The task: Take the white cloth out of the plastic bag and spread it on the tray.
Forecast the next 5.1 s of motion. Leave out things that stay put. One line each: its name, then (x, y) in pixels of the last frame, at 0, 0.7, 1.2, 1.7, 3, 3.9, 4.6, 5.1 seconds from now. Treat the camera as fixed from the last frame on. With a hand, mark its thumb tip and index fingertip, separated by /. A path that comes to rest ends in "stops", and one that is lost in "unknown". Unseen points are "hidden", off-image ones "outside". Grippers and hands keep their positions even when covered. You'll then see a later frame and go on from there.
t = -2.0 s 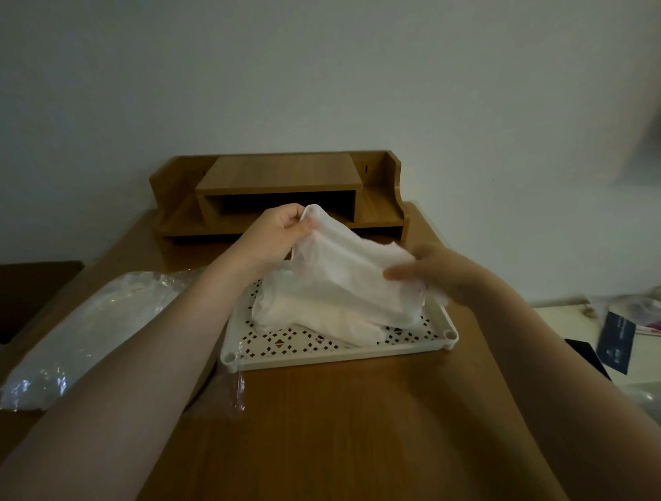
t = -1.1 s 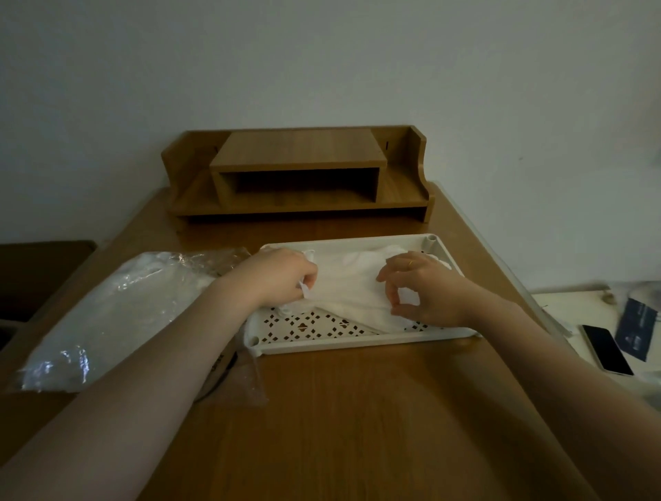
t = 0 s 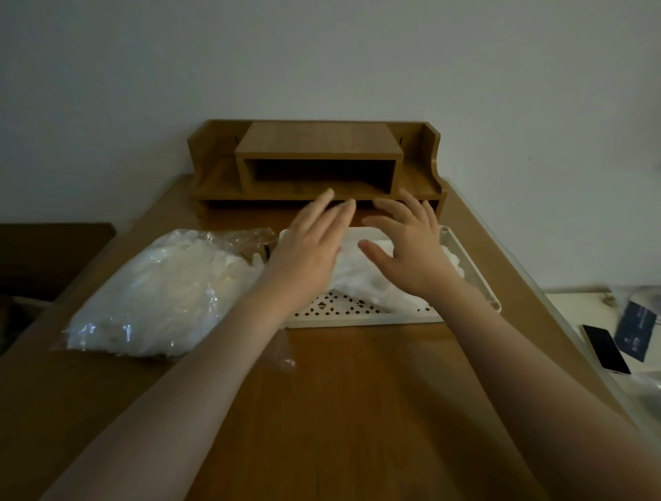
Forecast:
clear plastic bag of white gloves: (170, 294) (170, 294) (170, 294) (144, 301) (151, 287) stops
thin white glove: hidden (240, 286) (243, 282) (242, 274) (355, 239) (396, 227) (378, 262) (368, 263)
left hand: (339, 244)/(349, 192) (207, 273)/(238, 255) (242, 271)/(248, 267) (255, 286)/(248, 296) (385, 176)/(374, 190) (370, 157)/(379, 168) (323, 226)/(340, 239) (322, 257)/(325, 270)
right hand: (353, 234)/(359, 214) (244, 279)/(254, 262) (257, 269)/(257, 279) (255, 264)/(259, 267) (398, 154)/(374, 178) (399, 226)/(393, 232) (387, 273)/(388, 260) (385, 287)/(387, 289)

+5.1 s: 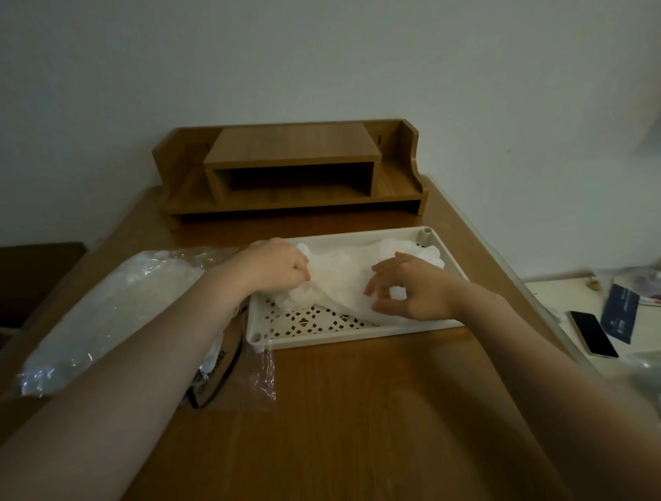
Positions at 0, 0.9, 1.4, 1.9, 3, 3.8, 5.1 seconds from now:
clear plastic bag of white gloves: (119, 310) (119, 310) (119, 310) (123, 313) (122, 289) (138, 284) (151, 286)
thin white glove: (349, 277) (330, 293) stops
thin white glove: hidden hidden hidden (221, 284) (237, 303) (245, 231) (401, 290)
left hand: (302, 270)/(307, 282) (290, 254)/(313, 224) (219, 288)/(223, 278) (219, 302)/(233, 250) (245, 306)/(241, 276) (237, 290)/(232, 273) (376, 235)/(362, 206)
right hand: (369, 299)/(372, 300) (336, 247)/(328, 239) (234, 302)/(231, 292) (250, 259)/(248, 263) (239, 264)/(231, 279) (303, 181)/(304, 175) (382, 204)/(369, 235)

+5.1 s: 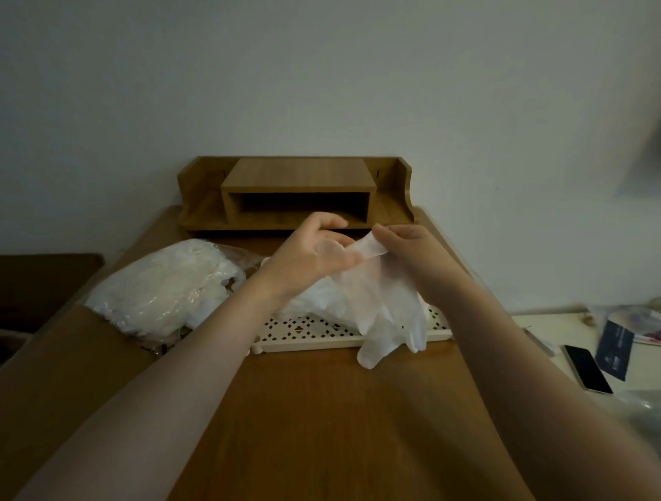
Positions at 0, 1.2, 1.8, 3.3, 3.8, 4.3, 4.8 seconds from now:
thin white glove: (380, 294) (363, 296) (356, 288) (357, 293) (359, 298) stops
left hand: (362, 249)/(352, 225) (337, 238)/(350, 270) (311, 251)/(301, 257) (339, 286)/(315, 258) (209, 243)/(229, 233) (221, 271)/(236, 271) (224, 291)/(224, 300)
right hand: (370, 225)/(359, 251) (370, 262)/(362, 273) (390, 265)/(393, 280) (385, 307)/(382, 276) (259, 291)/(241, 290) (240, 308)/(235, 314) (224, 304)/(235, 321)

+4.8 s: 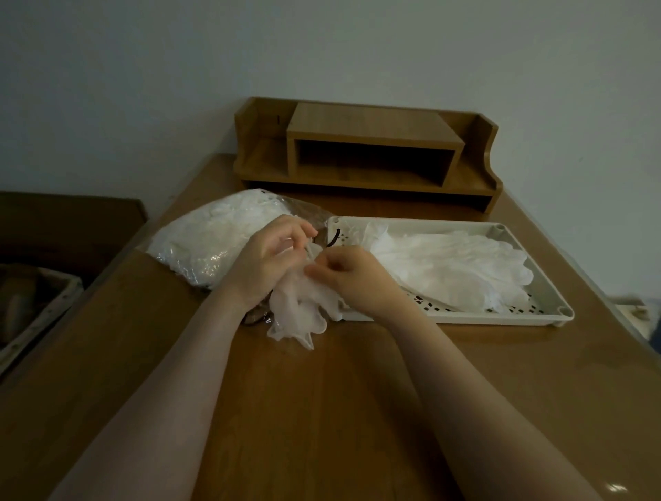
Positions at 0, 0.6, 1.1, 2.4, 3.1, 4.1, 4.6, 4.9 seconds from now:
clear plastic bag of white gloves: (217, 238) (219, 235) (237, 233) stops
thin white glove: (305, 291) (404, 235) (484, 204) (507, 249) (559, 239) (510, 170) (447, 257) (449, 258)
left hand: (311, 249)/(306, 259) (306, 260)/(296, 266) (518, 238)/(466, 147) (472, 190)/(474, 203) (516, 172)/(515, 183) (431, 174)/(441, 173) (367, 237)/(389, 245) (390, 239)/(388, 249)
right hand: (305, 264)/(316, 284) (415, 196)/(411, 211) (485, 154)/(462, 167) (529, 188)/(442, 200) (519, 210)/(442, 216) (518, 176)/(525, 176) (450, 271)/(450, 273) (447, 254)/(455, 275)

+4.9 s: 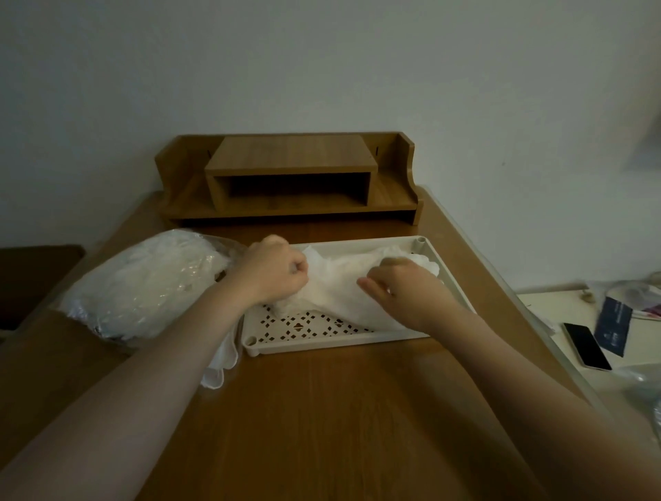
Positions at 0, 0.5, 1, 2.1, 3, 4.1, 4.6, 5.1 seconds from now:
thin white glove: (346, 284) (359, 281) (329, 296) (329, 296) (329, 296) hidden hidden hidden
thin white glove: (222, 356) (222, 356) (222, 356) (213, 312) (275, 255) (372, 278) stops
left hand: (304, 268)/(306, 277) (353, 286)/(320, 256) (266, 250)/(283, 234) (234, 325)/(234, 310) (340, 199)/(328, 176) (333, 238)/(328, 230) (306, 255)/(331, 262) (321, 265)/(311, 241)
right hand: (354, 277)/(365, 297) (359, 308)/(374, 256) (311, 256)/(306, 249) (248, 272)/(246, 275) (327, 187)/(333, 202) (372, 248)/(372, 263) (406, 249)/(399, 254) (384, 239)/(391, 231)

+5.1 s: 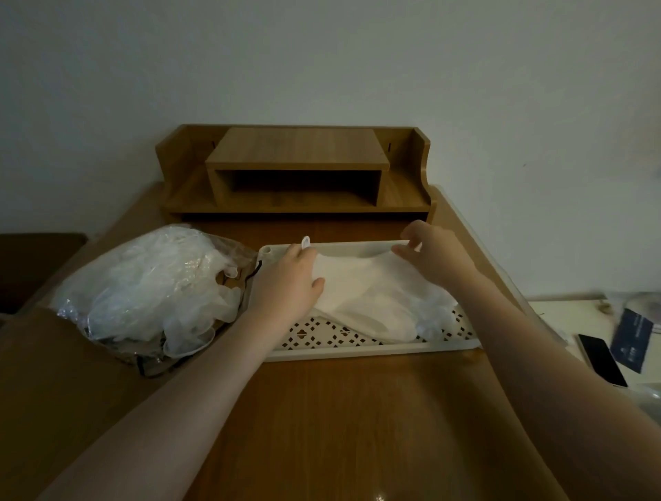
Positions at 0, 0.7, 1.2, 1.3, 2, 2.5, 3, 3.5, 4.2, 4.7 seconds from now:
thin white glove: (372, 289) (377, 298) (353, 299) (353, 299) (353, 299) (353, 299) (353, 299) (353, 299) (353, 299) hidden
thin white glove: hidden hidden hidden hidden hidden (210, 308) (254, 275) (311, 263) (389, 294) (385, 293)
left hand: (323, 269)/(314, 243) (365, 294)/(349, 255) (341, 278)/(327, 250) (339, 290)/(310, 252) (234, 242)/(247, 230) (166, 246)/(192, 251) (271, 309)/(241, 236) (248, 204)/(261, 228) (353, 232)/(337, 248) (335, 271)/(340, 267)
right hand: (392, 244)/(401, 235) (420, 288)/(409, 284) (347, 289)/(352, 256) (350, 301)/(359, 262) (269, 279)/(268, 278) (210, 310)/(222, 300) (275, 263)/(278, 282) (345, 259)/(347, 273) (412, 243)/(409, 252) (408, 253)/(408, 264)

